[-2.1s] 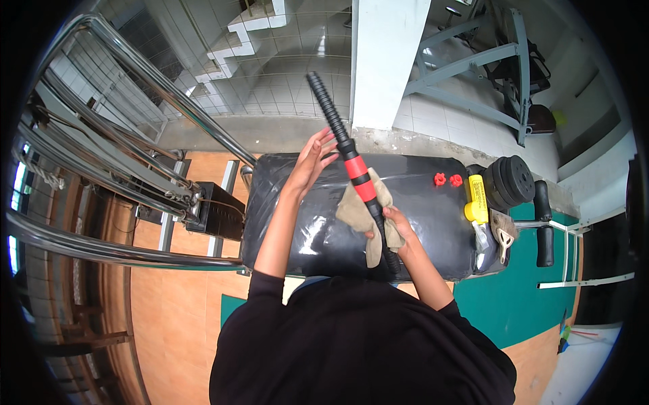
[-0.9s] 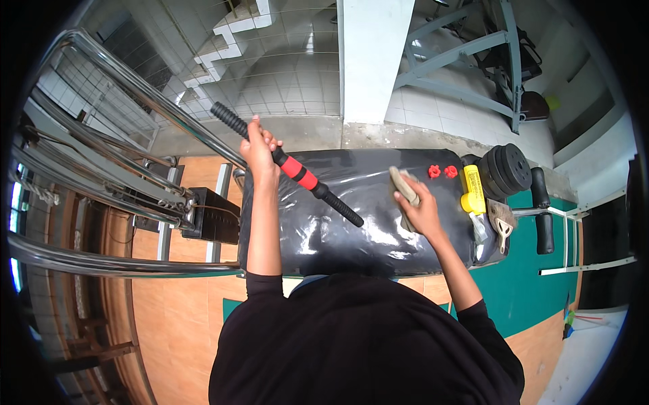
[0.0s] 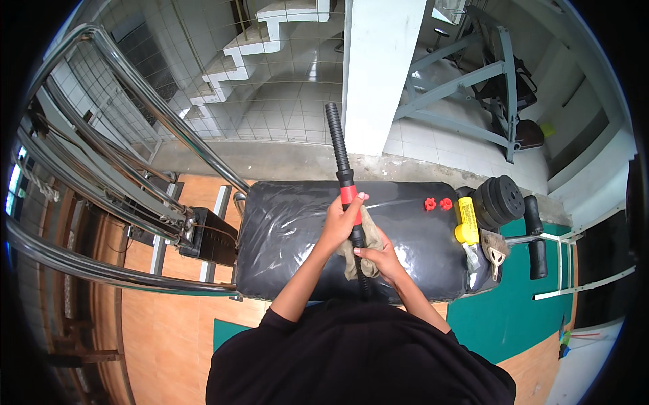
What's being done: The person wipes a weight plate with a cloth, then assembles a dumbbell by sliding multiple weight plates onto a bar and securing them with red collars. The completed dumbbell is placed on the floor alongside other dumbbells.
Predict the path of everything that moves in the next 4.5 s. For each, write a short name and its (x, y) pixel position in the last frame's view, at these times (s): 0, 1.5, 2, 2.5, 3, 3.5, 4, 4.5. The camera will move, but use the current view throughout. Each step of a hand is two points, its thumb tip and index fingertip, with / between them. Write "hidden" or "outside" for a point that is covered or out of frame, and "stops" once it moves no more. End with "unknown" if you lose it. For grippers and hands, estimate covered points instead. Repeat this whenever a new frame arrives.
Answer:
black and red dumbbell bar: (351, 206) (330, 269) (352, 257) (407, 248) (403, 259) (395, 265) (337, 277) (343, 255)
beige cloth: (365, 246) (432, 218) (426, 247) (428, 253) stops
black weight plate: (509, 197) (509, 197) (509, 197) (509, 197) (506, 197) (495, 203) (399, 233) (373, 244)
left hand: (361, 195)/(365, 198) (342, 272)/(338, 265) (369, 251)/(361, 259) (419, 242)/(411, 251) (412, 250)/(407, 262) (393, 251)/(396, 268) (345, 264)/(340, 274) (353, 246)/(345, 253)
right hand: (354, 250)/(358, 224) (422, 225)/(426, 216) (404, 259)/(416, 240) (488, 216)/(504, 204) (495, 215)/(505, 197) (510, 200)/(502, 197) (404, 229)/(410, 216) (370, 251)/(388, 234)

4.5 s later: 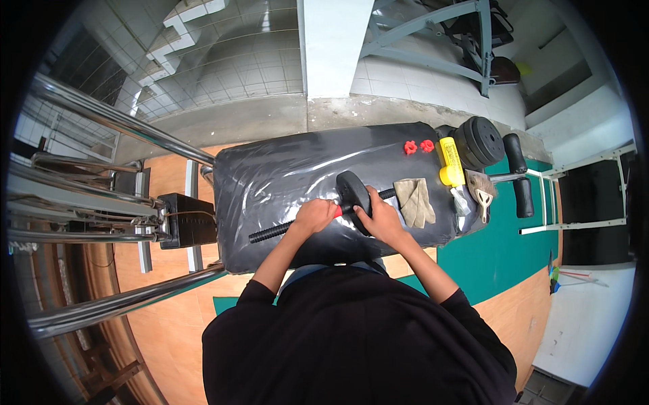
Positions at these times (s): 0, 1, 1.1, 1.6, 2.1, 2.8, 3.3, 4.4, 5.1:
black and red dumbbell bar: (324, 215) (300, 212) (297, 211) (337, 197) (339, 199) (362, 216) (358, 216) (392, 215) (368, 222)
black weight plate: (355, 201) (322, 208) (323, 208) (364, 203) (372, 202) (392, 219) (391, 218) (402, 225) (402, 225)
black weight plate: (487, 140) (487, 140) (487, 140) (487, 140) (487, 140) (487, 140) (483, 138) (406, 156) (251, 229)
left hand: (333, 203)/(327, 212) (311, 208)/(306, 194) (307, 202)/(300, 190) (453, 139)/(454, 131) (451, 148)/(453, 138) (367, 227)/(364, 211) (364, 226)/(359, 205) (404, 219)/(398, 171) (251, 234)/(245, 235)
right hand: (353, 209)/(369, 186) (343, 207)/(345, 200) (343, 214)/(346, 206) (379, 218)/(381, 209) (384, 224)/(390, 212) (414, 226)/(417, 213) (466, 151)/(484, 135) (420, 156)/(403, 149) (356, 233)/(355, 221)

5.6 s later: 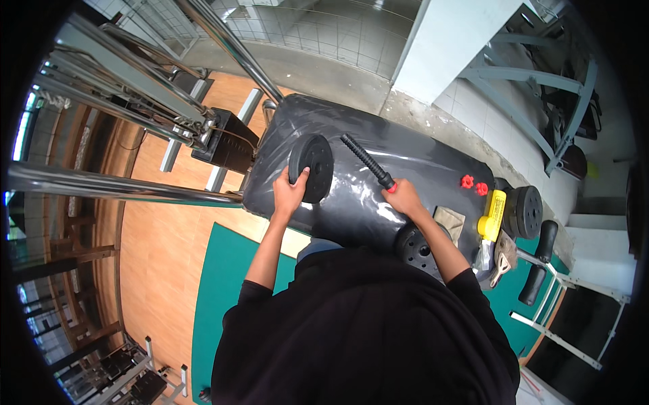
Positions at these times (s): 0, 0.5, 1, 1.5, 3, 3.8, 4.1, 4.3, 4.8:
black and red dumbbell bar: (398, 192) (396, 198) (366, 183) (369, 180) (355, 181) (361, 180) (361, 179) (360, 176) (352, 178)
black weight plate: (420, 250) (420, 250) (420, 250) (424, 247) (433, 199) (393, 180) (395, 181) (395, 177) (388, 188)
black weight plate: (311, 168) (322, 166) (344, 165) (341, 162) (321, 169) (327, 169) (327, 168) (327, 170) (333, 166)
left hand: (307, 168)/(300, 166) (315, 166)/(310, 165) (350, 183)/(335, 165) (339, 180)/(335, 163) (314, 181)/(313, 175) (328, 188)/(324, 171) (327, 190)/(323, 172) (327, 189)/(321, 172) (333, 180)/(321, 158)
right hand: (384, 192)/(389, 193) (386, 200)/(389, 199) (355, 185)/(359, 172) (437, 242)/(452, 238) (446, 198)/(463, 203) (392, 166)/(405, 172) (419, 195)/(421, 185) (416, 191)/(414, 178) (396, 196)/(400, 191)

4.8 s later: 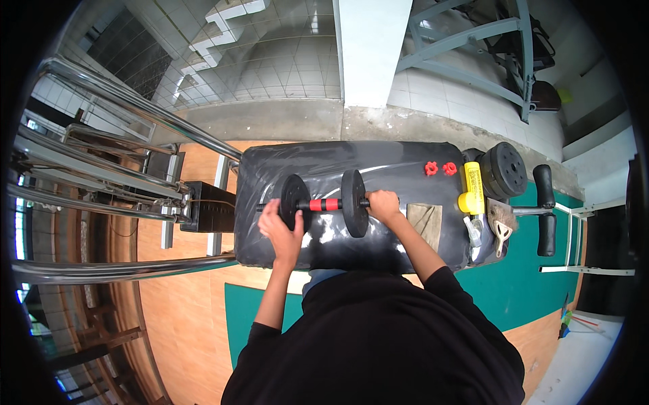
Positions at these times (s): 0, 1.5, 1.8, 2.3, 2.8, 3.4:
black and red dumbbell bar: (323, 205) (300, 201) (306, 202) (318, 204) (325, 202) (326, 203)
black weight plate: (510, 168) (512, 167) (523, 166) (464, 173) (406, 199) (398, 199)
left hand: (299, 214)/(281, 199) (311, 218)/(304, 195) (313, 220)/(306, 196) (323, 215)/(321, 194) (346, 209)/(338, 196) (345, 210)/(338, 197)
right hand: (369, 207)/(370, 201) (493, 184)/(507, 163) (517, 162)/(520, 159) (473, 165)/(465, 164) (416, 189)/(419, 185) (397, 192)/(410, 190)

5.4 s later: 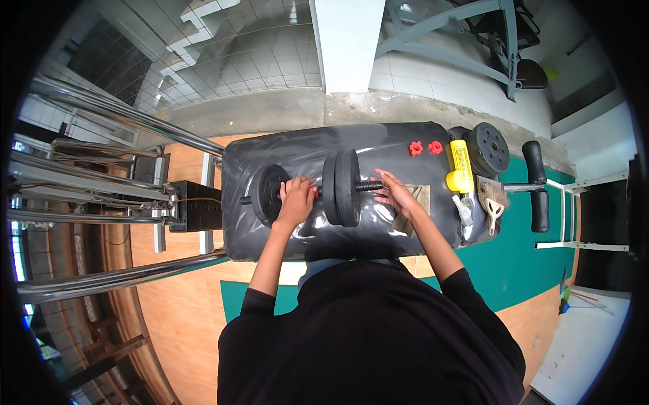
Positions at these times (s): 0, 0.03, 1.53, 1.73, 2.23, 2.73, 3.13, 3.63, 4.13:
black weight plate: (348, 187) (348, 187) (348, 187) (348, 187) (348, 187) (348, 187) (348, 187) (348, 187) (356, 175)
black weight plate: (491, 148) (491, 148) (477, 147) (481, 146) (489, 136) (289, 235) (232, 204) (236, 187) (212, 189)
left hand: (315, 189)/(313, 179) (313, 188)/(312, 178) (468, 141)/(449, 136) (473, 137)/(459, 136) (452, 119)/(444, 127) (248, 222)/(252, 225) (223, 210)/(238, 219) (261, 211)/(239, 185) (219, 196)/(205, 185)
right hand: (381, 172)/(375, 169) (381, 171)/(374, 169) (483, 158)/(483, 165) (485, 159)/(484, 163) (504, 150)/(514, 143) (305, 227)/(307, 204) (225, 183)/(238, 163) (241, 177)/(254, 160) (295, 181)/(290, 161)

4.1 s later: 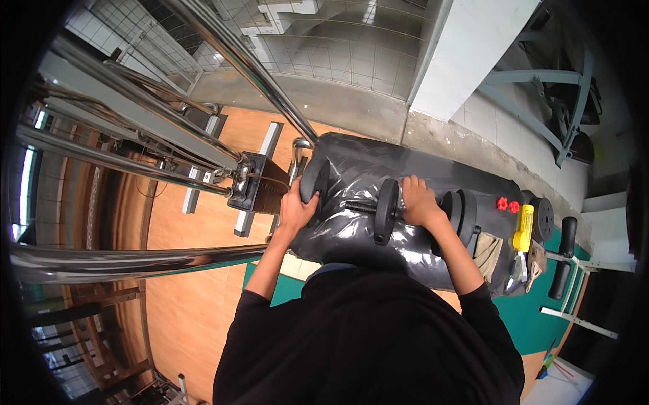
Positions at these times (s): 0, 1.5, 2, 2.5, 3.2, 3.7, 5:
black and red dumbbell bar: (416, 214) (420, 221) (405, 218) (403, 217) (394, 213) (394, 213) (404, 212)
black weight plate: (450, 219) hidden (438, 223) (434, 223) (423, 216) (423, 216) (430, 219)
black weight plate: (465, 221) (466, 213) (447, 225) (443, 227) (433, 221) (433, 221) (441, 219)
black weight plate: (315, 184) (375, 209) (376, 201) (383, 198) (370, 199) (370, 199) (368, 205)
black weight plate: (545, 220) (545, 220) (545, 220) (545, 220) (542, 219) (534, 217) (490, 218)
left hand: (316, 193)/(300, 175) (388, 233)/(361, 196) (383, 213)/(358, 200) (402, 225)/(362, 202) (368, 210)/(334, 190) (362, 210)/(330, 189) (373, 208)/(336, 191)
right hand: (403, 205)/(403, 184) (426, 213)/(430, 201) (458, 232)/(456, 221) (452, 229)/(452, 224) (532, 234)/(539, 220) (525, 237)/(539, 211) (506, 216)/(507, 205)

